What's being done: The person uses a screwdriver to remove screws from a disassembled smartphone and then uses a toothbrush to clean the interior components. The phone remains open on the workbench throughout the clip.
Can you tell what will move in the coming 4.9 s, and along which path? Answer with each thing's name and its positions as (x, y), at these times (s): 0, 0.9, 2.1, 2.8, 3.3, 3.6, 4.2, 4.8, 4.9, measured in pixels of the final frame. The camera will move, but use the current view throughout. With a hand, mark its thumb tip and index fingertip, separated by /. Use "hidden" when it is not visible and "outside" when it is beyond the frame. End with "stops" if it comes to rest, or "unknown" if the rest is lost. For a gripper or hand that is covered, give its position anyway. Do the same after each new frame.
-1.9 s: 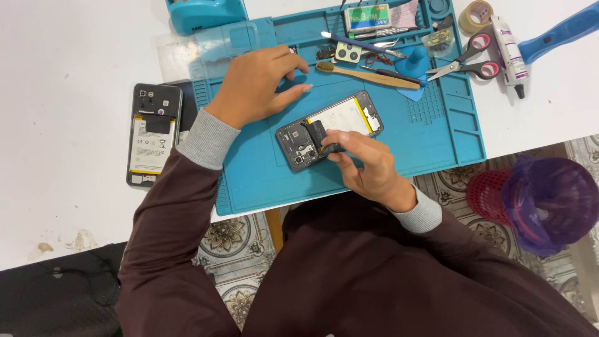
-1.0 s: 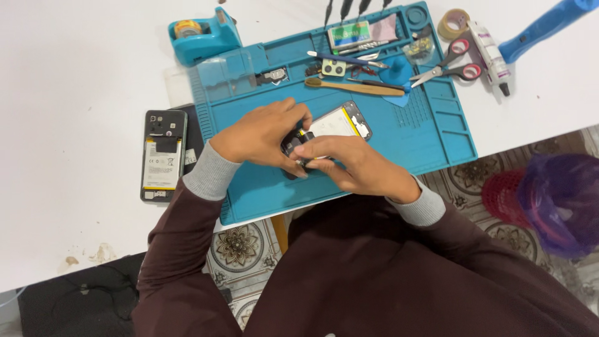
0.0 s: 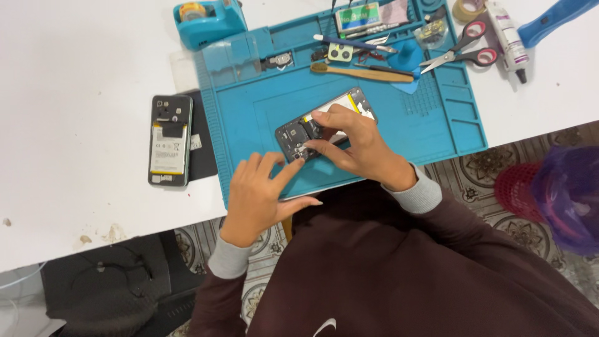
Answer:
opened smartphone with black screen and exposed battery: (325, 127) (325, 127) (325, 127) (325, 127) (325, 127) (325, 127) (325, 127) (332, 141) (334, 139)
gray metal precision screwdriver: (316, 131) (334, 161) (338, 149) (353, 152) (340, 166) (381, 147) (441, 124) stops
left hand: (319, 204)/(301, 164) (322, 202)/(303, 175) (325, 200)/(297, 174) (324, 204)/(293, 184) (324, 205)/(291, 192) (323, 200)/(297, 170) (361, 196)/(323, 158) (322, 173)/(317, 147) (318, 172)/(314, 146)
right hand: (310, 149)/(314, 114) (317, 167)/(319, 141) (312, 171)/(316, 146) (325, 160)/(343, 137) (319, 174)/(334, 152) (354, 153)/(385, 130) (406, 131)/(443, 108) (411, 129)/(444, 107) (413, 128)/(447, 107)

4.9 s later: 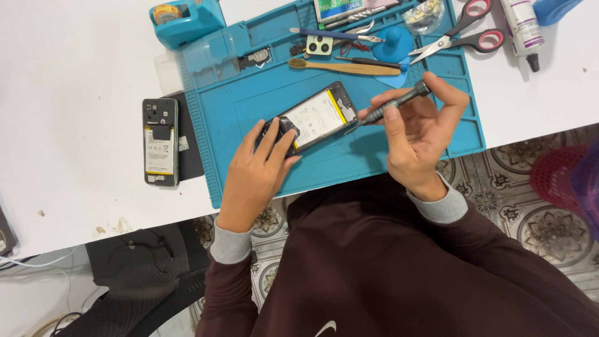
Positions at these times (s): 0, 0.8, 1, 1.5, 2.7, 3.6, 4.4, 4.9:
opened smartphone with black screen and exposed battery: (308, 124) (292, 104) (289, 98) (291, 102) (301, 123) (296, 132) (305, 123) (312, 123)
gray metal precision screwdriver: (390, 106) (384, 106) (382, 106) (375, 108) (396, 117) stops
left hand: (296, 157)/(288, 131) (270, 125)/(258, 115) (270, 113)/(264, 103) (269, 119)/(268, 108) (290, 153)/(228, 107) (289, 154)/(243, 114) (296, 126)/(246, 93) (309, 127)/(257, 88)
right hand: (389, 109)/(423, 83) (384, 105)/(413, 80) (381, 106)/(411, 79) (374, 109)/(398, 79) (320, 158)/(317, 104) (318, 165)/(309, 127) (335, 147)/(318, 122) (339, 144)/(328, 125)

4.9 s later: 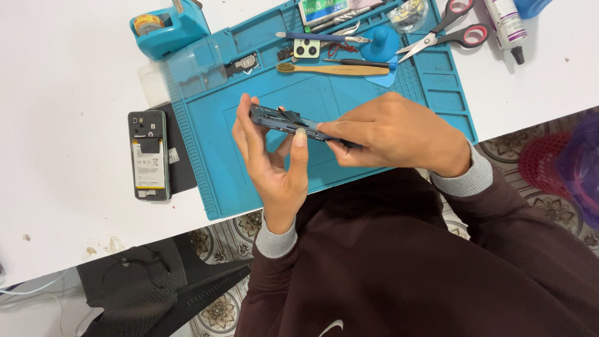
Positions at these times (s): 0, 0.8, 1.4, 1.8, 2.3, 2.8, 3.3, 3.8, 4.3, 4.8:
opened smartphone with black screen and exposed battery: (305, 127) (300, 121) (302, 137) (303, 141) (303, 145) (272, 144) (279, 146) (283, 144) (282, 147) (276, 152)
gray metal precision screwdriver: (392, 119) (392, 119) (392, 119) (392, 119) (392, 119) (392, 119) (366, 131) (383, 118) (358, 111) (361, 105)
left hand: (302, 131)/(247, 95) (309, 132)/(269, 97) (299, 135)/(290, 130) (299, 136)/(287, 134) (298, 143)/(282, 141) (200, 171)/(242, 107) (222, 147)/(256, 113) (234, 139)/(270, 103) (233, 143)/(266, 108) (211, 163)/(249, 116)
right hand: (333, 146)/(321, 128) (318, 138)/(310, 118) (311, 147)/(316, 129) (312, 154)/(308, 134) (305, 152)/(300, 140) (330, 177)/(318, 128) (375, 151)/(364, 141) (378, 121)/(375, 116) (353, 119)/(343, 114) (348, 113)/(349, 103)

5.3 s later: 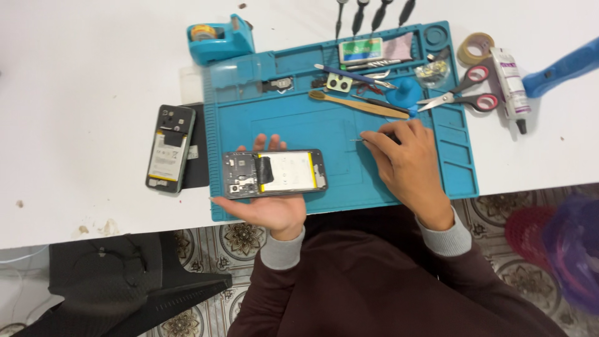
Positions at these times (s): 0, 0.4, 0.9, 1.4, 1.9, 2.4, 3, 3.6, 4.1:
opened smartphone with black screen and exposed battery: (274, 173) (285, 161) (282, 157) (279, 140) (282, 129) (236, 54) (248, 66) (255, 64) (252, 53)
gray metal precision screwdriver: (384, 139) (375, 141) (375, 143) (374, 144) (382, 157) stops
blue-handled craft knife: (355, 76) (355, 76) (355, 76) (355, 76) (355, 76) (332, 70) (363, 69) (379, 72) (379, 72)
left hand: (213, 199)/(240, 147) (238, 184)/(255, 164) (237, 178)/(255, 161) (261, 156)/(252, 134) (252, 143)/(249, 126) (185, 12)/(240, 13) (210, 29)/(246, 52) (222, 29)/(253, 56) (215, 31)/(251, 47)
right hand: (368, 145)/(364, 135) (363, 149)/(359, 139) (361, 150)/(358, 141) (361, 151)/(358, 142) (369, 169)/(362, 140) (327, 75)/(342, 62) (367, 61)/(368, 51) (403, 81)/(409, 57) (429, 88)/(445, 67)

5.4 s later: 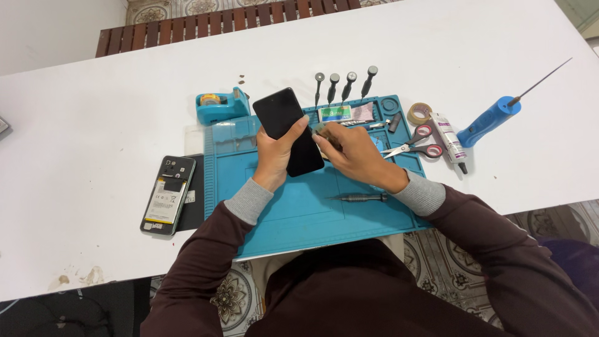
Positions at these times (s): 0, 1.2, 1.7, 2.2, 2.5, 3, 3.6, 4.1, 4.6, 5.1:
opened smartphone with black screen and exposed battery: (288, 132) (287, 131) (287, 132) (275, 127) (273, 125) (270, 125) (264, 124) stops
small thin metal pry blade: (323, 132) (317, 128) (319, 131) (312, 138) stops
left hand: (304, 122)/(297, 117) (300, 119)/(295, 116) (304, 122)/(296, 117) (289, 113)/(278, 107) (285, 112)/(273, 104) (279, 110)/(275, 111) (268, 106)/(266, 106) (271, 106)/(269, 108) (271, 107)/(267, 107) (263, 108)/(260, 112)
right hand: (317, 141)/(322, 141) (320, 135)/(320, 134) (320, 136)/(319, 135) (314, 148)/(322, 147) (316, 157)/(323, 156) (313, 153)/(319, 149) stops

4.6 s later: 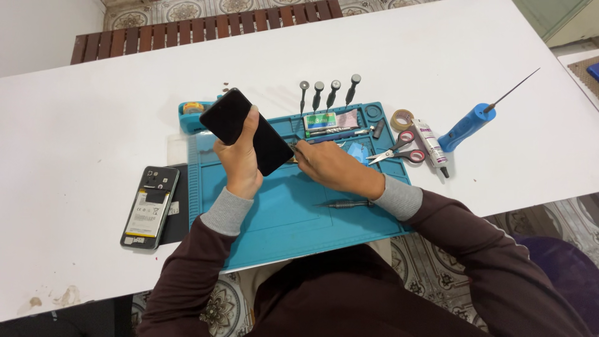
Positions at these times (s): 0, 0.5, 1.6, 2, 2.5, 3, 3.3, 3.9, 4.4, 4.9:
opened smartphone with black screen and exposed battery: (247, 132) (247, 134) (255, 127) (253, 130) (249, 128) (255, 116) (272, 122) (279, 124) (262, 123) (261, 117)
small thin metal pry blade: (295, 146) (298, 143) (315, 127) (312, 128) (302, 141) (309, 140) (306, 136) (309, 137) (308, 146) (304, 132)
left hand: (256, 115)/(251, 116) (247, 117)/(245, 121) (232, 113)/(242, 100) (229, 114)/(244, 99) (227, 110)/(248, 102) (260, 100)/(259, 100) (289, 110)/(284, 114) (301, 112)/(297, 120) (274, 110)/(269, 113) (273, 100)/(274, 111)
right hand: (297, 161)/(301, 156) (299, 160)/(305, 157) (308, 136)/(313, 130) (305, 141)/(309, 131) (300, 154)/(303, 150) (305, 147)/(313, 146) (304, 145)/(314, 147) (308, 150)/(319, 148) (301, 151)/(316, 149) (313, 142)/(316, 141)

